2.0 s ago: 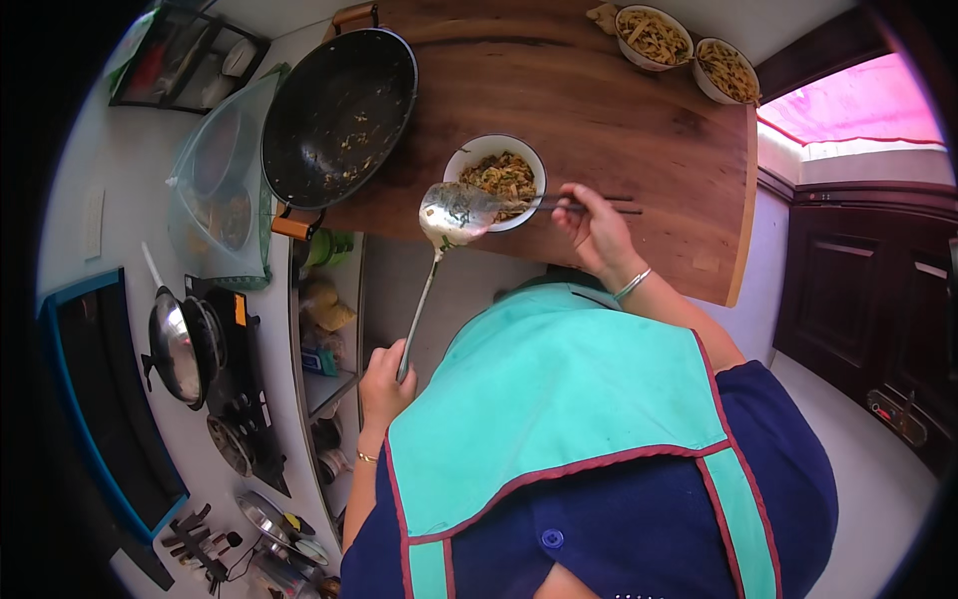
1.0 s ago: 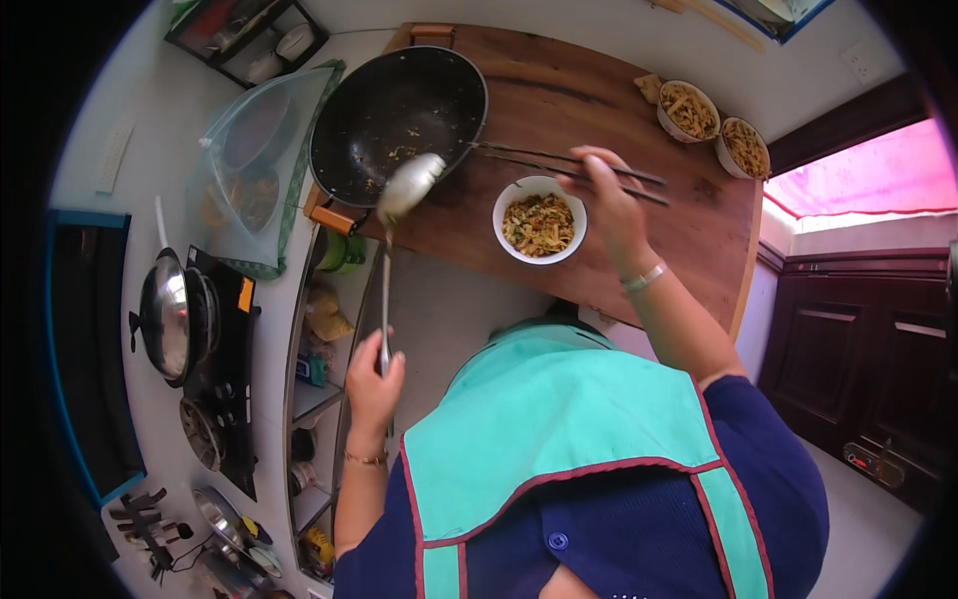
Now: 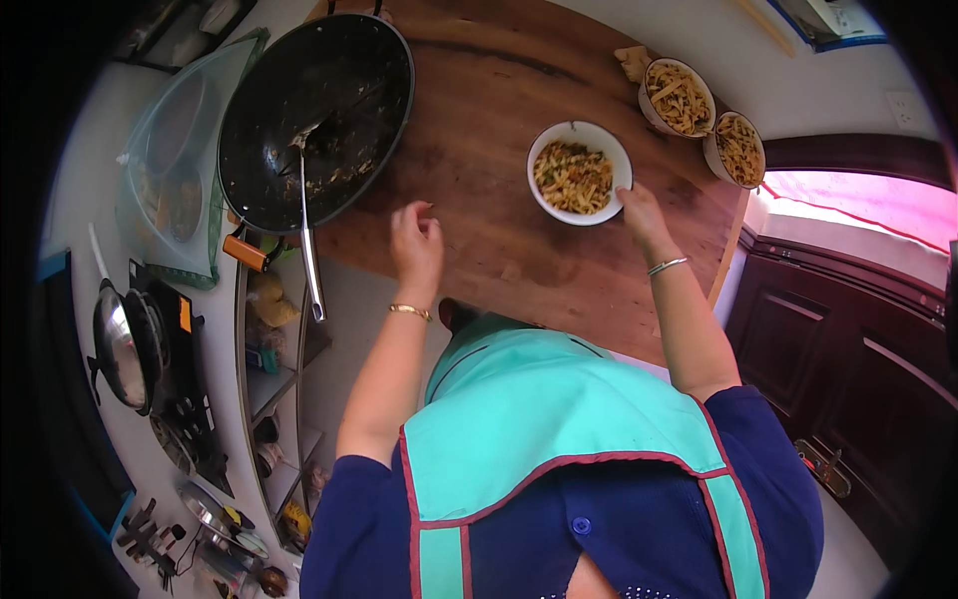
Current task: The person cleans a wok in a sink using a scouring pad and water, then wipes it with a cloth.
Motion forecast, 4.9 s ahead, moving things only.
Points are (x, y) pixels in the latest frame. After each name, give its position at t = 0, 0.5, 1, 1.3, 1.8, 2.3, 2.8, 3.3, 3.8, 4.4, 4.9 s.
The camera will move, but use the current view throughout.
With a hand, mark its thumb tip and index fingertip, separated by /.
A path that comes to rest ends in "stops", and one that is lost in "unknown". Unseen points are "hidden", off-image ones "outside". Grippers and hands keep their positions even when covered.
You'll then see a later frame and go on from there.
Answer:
black wok with wooden handles: (316, 124) (316, 124) (316, 124) (312, 119) (310, 377) (335, 572) outside (345, 584) (339, 593) stops
white bowl of noodles: (579, 174) (572, 164) (565, 107) hidden hidden hidden hidden hidden hidden hidden hidden
left hand: (436, 221)/(430, 209) (500, 151)/(505, 141) (315, 294)/(322, 288) (243, 233)/(253, 232) (300, 450)/(308, 445) (372, 597)/(375, 593) outside (385, 594)/(387, 590) (378, 594)/(378, 590) (377, 586)/(375, 581) (371, 558)/(369, 553)
right hand: (616, 187)/(606, 182) (610, 181)/(600, 176) (534, 147)/(516, 163) outside (294, 217)/(290, 201) (267, 531)/(259, 524) (293, 592)/(287, 588) (303, 569)/(298, 565) (306, 587)/(304, 587) outside (296, 588)/(294, 589)

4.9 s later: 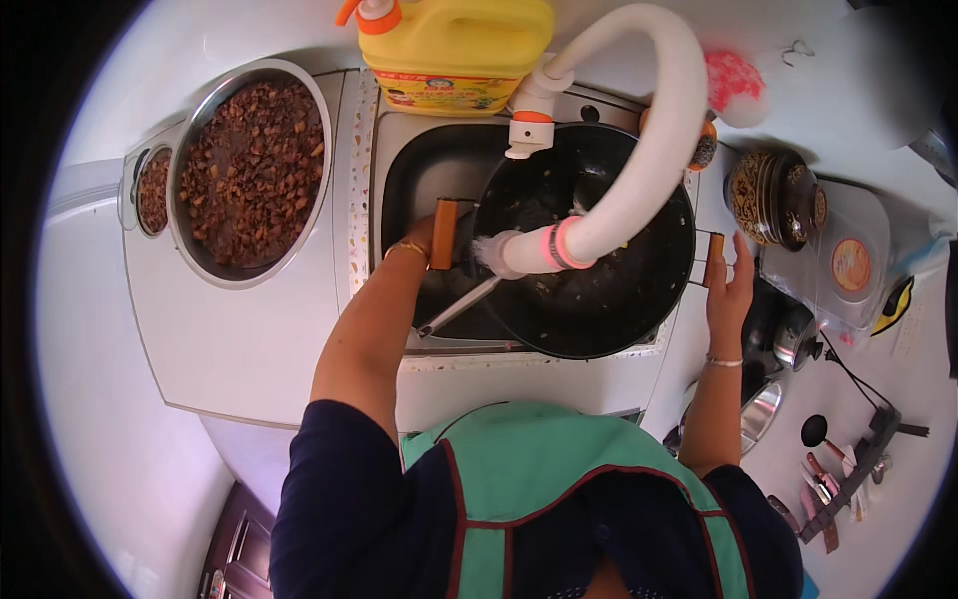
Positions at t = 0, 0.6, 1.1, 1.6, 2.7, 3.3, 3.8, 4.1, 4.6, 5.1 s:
black wok with wooden handles: (584, 240) (551, 231) (518, 229) (542, 241) stops
blue and white patterned plate: hidden (354, 272) (503, 246) (539, 250) (539, 249) (525, 242) (517, 247) (542, 230) (519, 234) (523, 258)
steel wool scouring pad: (704, 147) (704, 147) (704, 147) (704, 147) (514, 285) (516, 285) (614, 278) (568, 323) (556, 324) (620, 319)
left hand: (451, 218)/(457, 228) (309, 266)/(297, 263) (437, 260)/(437, 251) (464, 250)/(461, 234) (456, 238)/(460, 219) (455, 233)/(456, 218) (444, 232)/(441, 206) (471, 227)/(462, 208) (469, 277)/(461, 253) (461, 252)/(452, 224)
right hand: (724, 257)/(736, 235) (679, 242)/(682, 227) (650, 275)/(662, 258) (709, 227)/(711, 211) (496, 278)/(490, 250) (495, 280)/(483, 272) (578, 236)/(584, 218) (541, 258)/(531, 239) (535, 256)/(530, 242) (575, 290)/(584, 271)

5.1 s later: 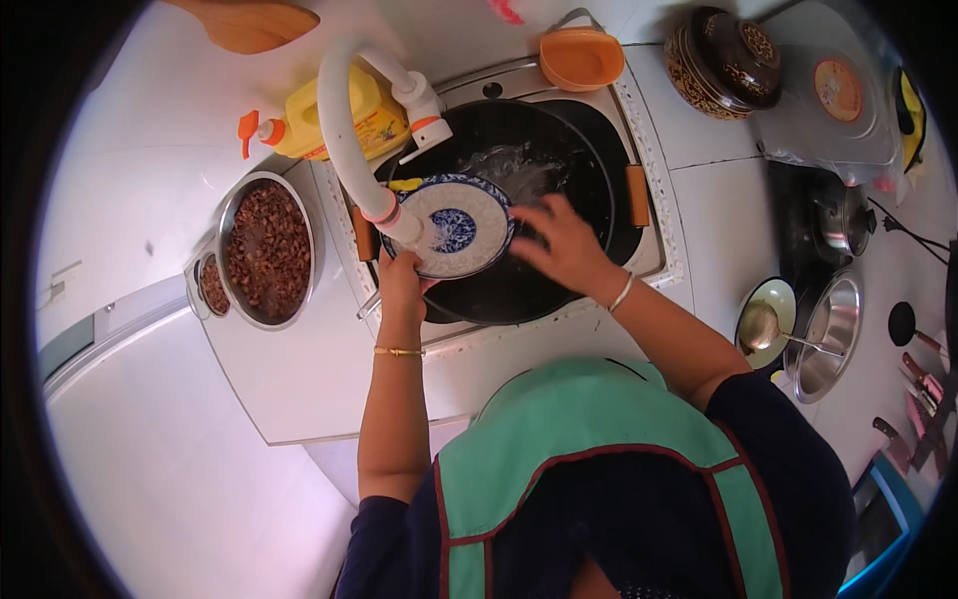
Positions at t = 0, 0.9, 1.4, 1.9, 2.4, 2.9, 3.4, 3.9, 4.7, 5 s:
long metal spatula: (371, 304) (371, 304) (371, 304) (371, 304) (371, 304) (371, 304) (371, 304) (371, 304) (441, 320) (444, 312)
blue and white patterned plate: (451, 228) (482, 233) (433, 261) (407, 245) (480, 249) (385, 321) (344, 349) (332, 374) stops
steel wool scouring pad: (530, 243) (540, 270) (485, 223) (475, 260) (544, 300) (512, 255) (505, 263) (530, 246) (466, 224) (462, 212)
left hand: (416, 244)/(409, 226) (473, 193)/(455, 166) (374, 246)/(393, 239) (357, 266)/(380, 246) (458, 283)/(451, 265) (376, 361)/(373, 340) (346, 378)/(343, 369) (383, 353)/(371, 337) (470, 331)/(468, 330) (472, 338)/(471, 333)
right hand: (523, 237)/(526, 217) (499, 246)/(502, 240) (437, 199)/(441, 209) (446, 216)/(438, 223) (521, 281)/(521, 265) (523, 250)/(520, 209) (508, 252)/(515, 220) (533, 237)/(535, 210) (476, 231)/(470, 213) (455, 205)/(459, 200)

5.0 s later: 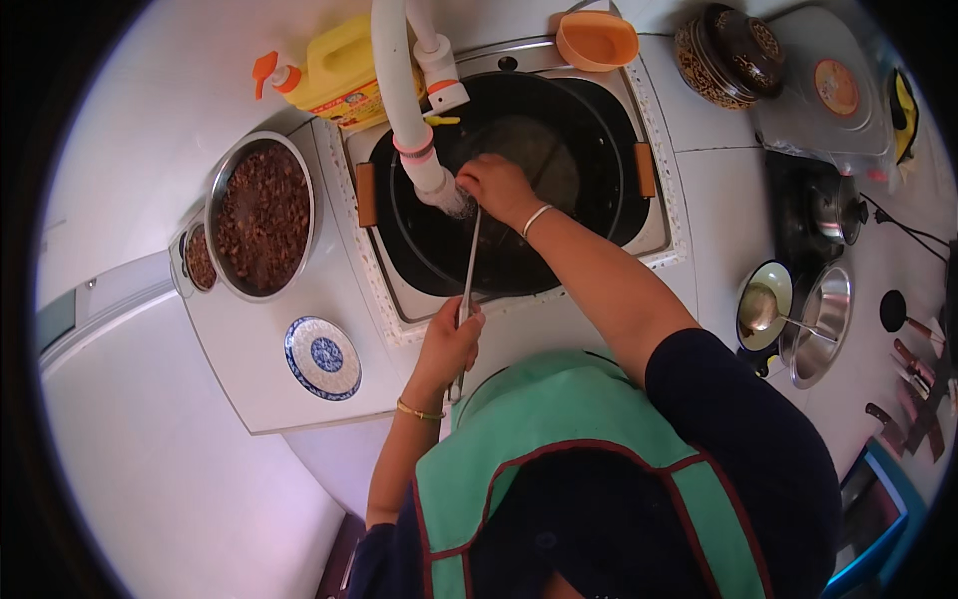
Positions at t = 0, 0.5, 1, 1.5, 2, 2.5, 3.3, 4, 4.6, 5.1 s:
long metal spatula: (470, 270) (450, 272) (445, 262) (460, 262) (455, 268) (443, 249) (469, 268) (426, 268) (430, 263) (426, 272)
steel wool scouring pad: (472, 186) (498, 144) (481, 147) (472, 162) (464, 172) (529, 159) (461, 179) (518, 221) stops
yellow dish soap jug with orange pump: (343, 76) (343, 76) (343, 76) (343, 76) (343, 76) (343, 76) (343, 76) (343, 76) (365, 73) (375, 126)
left hand: (481, 313)/(478, 310) (460, 326)/(459, 323) (453, 324)/(450, 319) (462, 336)/(456, 326) (448, 344)/(441, 328) (446, 325)/(446, 318) (465, 341)/(462, 328) (434, 334)/(427, 323) (449, 328)/(443, 317) (451, 328)/(446, 318)
right hand: (464, 180)/(467, 175) (504, 168)/(490, 154) (500, 153)/(489, 144) (464, 167)/(458, 152) (474, 174)/(461, 158) (532, 164)/(523, 147) (470, 182)/(453, 168) (581, 119)/(582, 100) (247, 71)/(282, 44) (329, 156)/(328, 144)

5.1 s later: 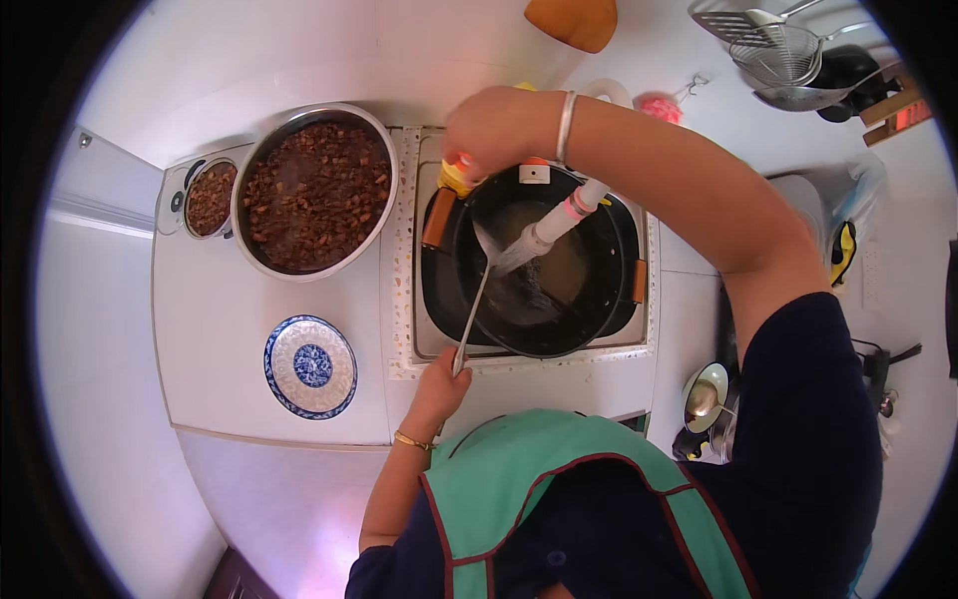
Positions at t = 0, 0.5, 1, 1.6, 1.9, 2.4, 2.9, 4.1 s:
steel wool scouring pad: (536, 299) (536, 299) (536, 299) (536, 299) (536, 299) (536, 299) (522, 273) (535, 248)
yellow dish soap jug with orange pump: (467, 165) (485, 153) (494, 150) (493, 149) (499, 141) (485, 121) (469, 119) (469, 119)
left hand: (467, 370)/(460, 361) (475, 365)/(469, 354) (480, 360)/(474, 351) (476, 358)/(470, 349) (477, 358)/(472, 349) (476, 359)/(470, 351) (474, 361)/(469, 360) (490, 359)/(486, 356)
right hand: (469, 169)/(462, 158) (449, 147)/(459, 147) (448, 149)/(466, 147) (448, 142)/(458, 141) (546, 118)/(524, 104) (507, 82)/(507, 61) (523, 290)/(520, 272) (524, 253)/(523, 244)

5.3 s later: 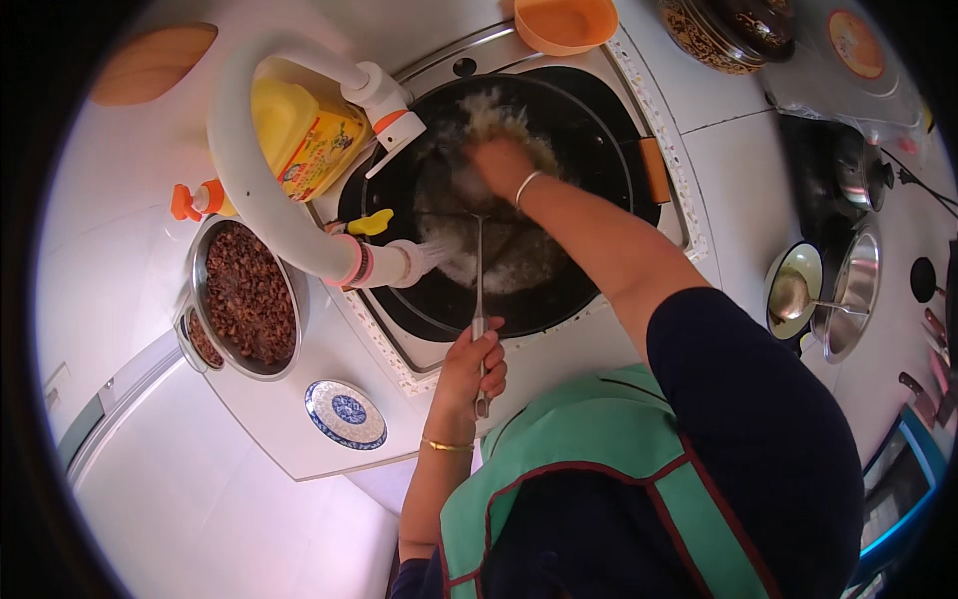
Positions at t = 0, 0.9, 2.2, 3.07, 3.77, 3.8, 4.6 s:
long metal spatula: (479, 277) (481, 280) (424, 359) (494, 385) stops
steel wool scouring pad: (476, 157) (492, 187) (559, 245) hidden hidden hidden hidden
metal ladle: (819, 302) (819, 302) (819, 302) (819, 302) (810, 281) (815, 281) (466, 317)
left hand: (491, 333)/(501, 323) (493, 344)/(497, 328) (434, 426)/(414, 405) (456, 383)/(455, 371) (832, 331)/(831, 325) (833, 332)/(832, 325) (481, 311)/(481, 316)
right hand: (477, 172)/(473, 161) (505, 202)/(488, 175) (576, 246)/(567, 225) (684, 347)/(680, 331) (843, 307)/(845, 297) (847, 310)/(849, 301) (560, 224)/(554, 205)

